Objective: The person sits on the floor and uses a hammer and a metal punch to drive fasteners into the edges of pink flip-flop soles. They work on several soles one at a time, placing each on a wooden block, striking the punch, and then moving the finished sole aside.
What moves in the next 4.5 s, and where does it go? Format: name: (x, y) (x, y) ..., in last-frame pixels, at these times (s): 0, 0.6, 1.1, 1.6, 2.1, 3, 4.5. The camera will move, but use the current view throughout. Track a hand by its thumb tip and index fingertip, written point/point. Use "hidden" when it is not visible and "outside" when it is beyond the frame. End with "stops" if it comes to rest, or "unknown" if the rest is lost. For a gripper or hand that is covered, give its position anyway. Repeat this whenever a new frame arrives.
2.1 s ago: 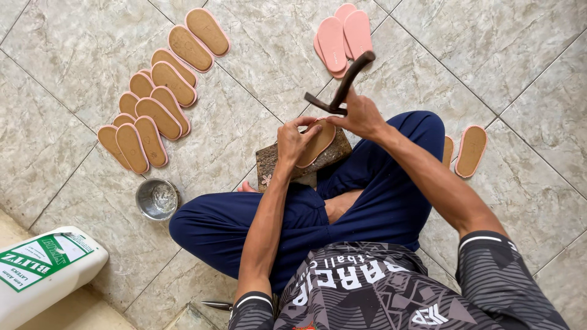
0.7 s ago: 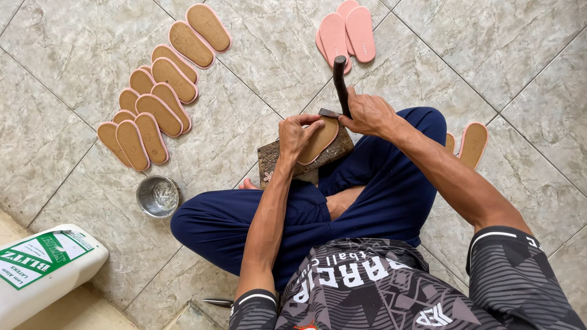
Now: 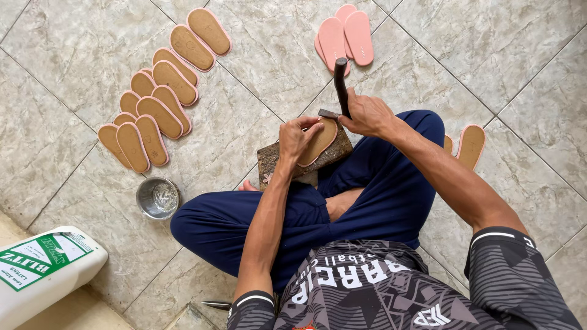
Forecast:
right hand: (342, 117)/(353, 97) (342, 117)/(349, 98) (339, 115)/(348, 97) (338, 118)/(346, 99) (339, 119)/(344, 100) (342, 111)/(351, 92) (355, 125)/(369, 119)

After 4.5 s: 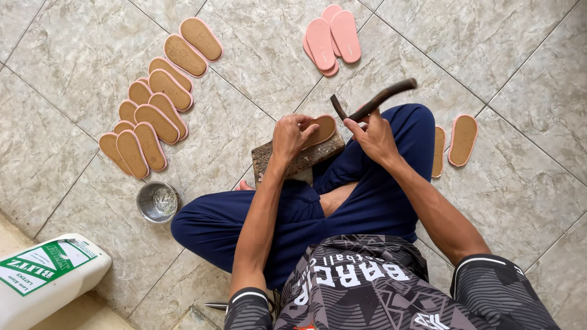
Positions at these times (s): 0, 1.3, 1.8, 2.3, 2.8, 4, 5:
left hand: (316, 125)/(310, 118) (317, 122)/(310, 118) (311, 126)/(307, 117) (313, 127)/(306, 116) (316, 136)/(315, 129) (313, 125)/(308, 118) (320, 138)/(314, 124)
right hand: (346, 121)/(360, 115) (332, 116)/(340, 94) (331, 110)/(345, 88) (331, 108)/(350, 77) (336, 136)/(349, 122) (323, 111)/(340, 96) (336, 128)/(350, 116)

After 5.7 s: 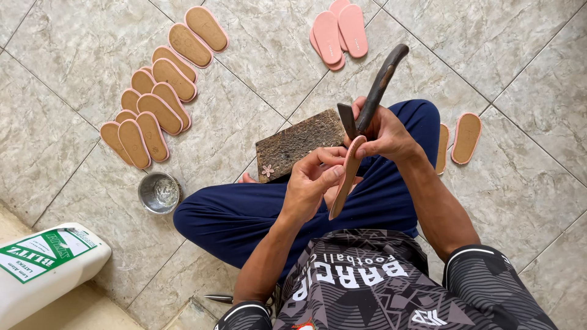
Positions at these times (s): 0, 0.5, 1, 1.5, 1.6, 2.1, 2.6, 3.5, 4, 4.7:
left hand: (339, 168)/(344, 164) (328, 147)/(324, 131) (318, 123)/(316, 117) (320, 123)/(319, 117) (320, 124)/(319, 117) (320, 123)/(319, 116) (314, 119)/(309, 110) stops
right hand: (359, 155)/(356, 118) (355, 119)/(365, 99) (346, 130)/(354, 121) (343, 128)/(346, 114) (344, 132)/(347, 114) (343, 131)/(350, 116) (344, 108)/(360, 94) (342, 101)/(358, 85) (323, 102)/(334, 86) (331, 107)/(348, 90)

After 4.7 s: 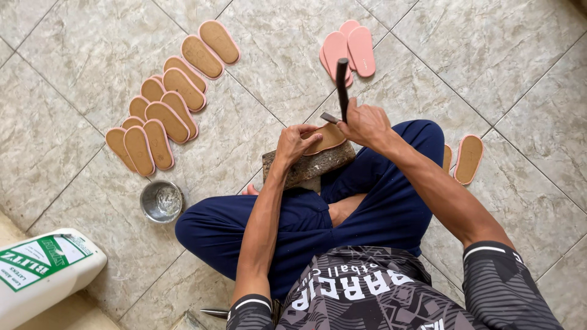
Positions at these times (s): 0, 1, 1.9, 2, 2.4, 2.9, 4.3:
right hand: (338, 123)/(356, 108) (337, 138)/(349, 119) (342, 127)/(363, 103) (336, 125)/(356, 101) (335, 132)/(350, 116) stops

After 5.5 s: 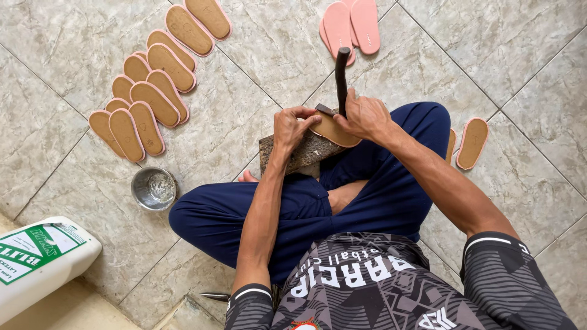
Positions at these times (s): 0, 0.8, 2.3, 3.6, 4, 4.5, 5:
right hand: (335, 117)/(354, 93) (338, 116)/(352, 89) (333, 112)/(347, 92) (340, 104)/(355, 83) (332, 110)/(346, 89) (337, 102)/(351, 78) (331, 109)/(346, 92)

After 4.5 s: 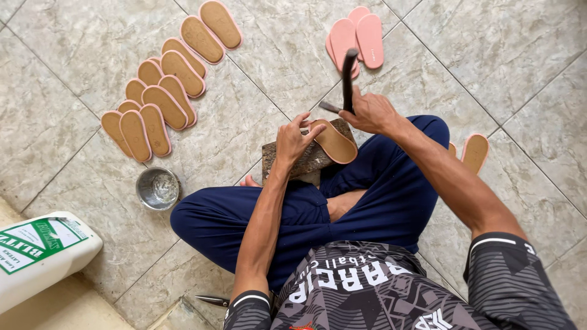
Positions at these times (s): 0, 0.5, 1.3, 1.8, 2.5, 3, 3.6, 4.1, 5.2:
right hand: (340, 113)/(354, 90) (334, 120)/(349, 103) (333, 121)/(350, 102) (336, 120)/(347, 95) (340, 121)/(354, 102) (336, 117)/(350, 99) (343, 117)/(354, 97) (338, 120)/(352, 103) (340, 121)/(354, 103)

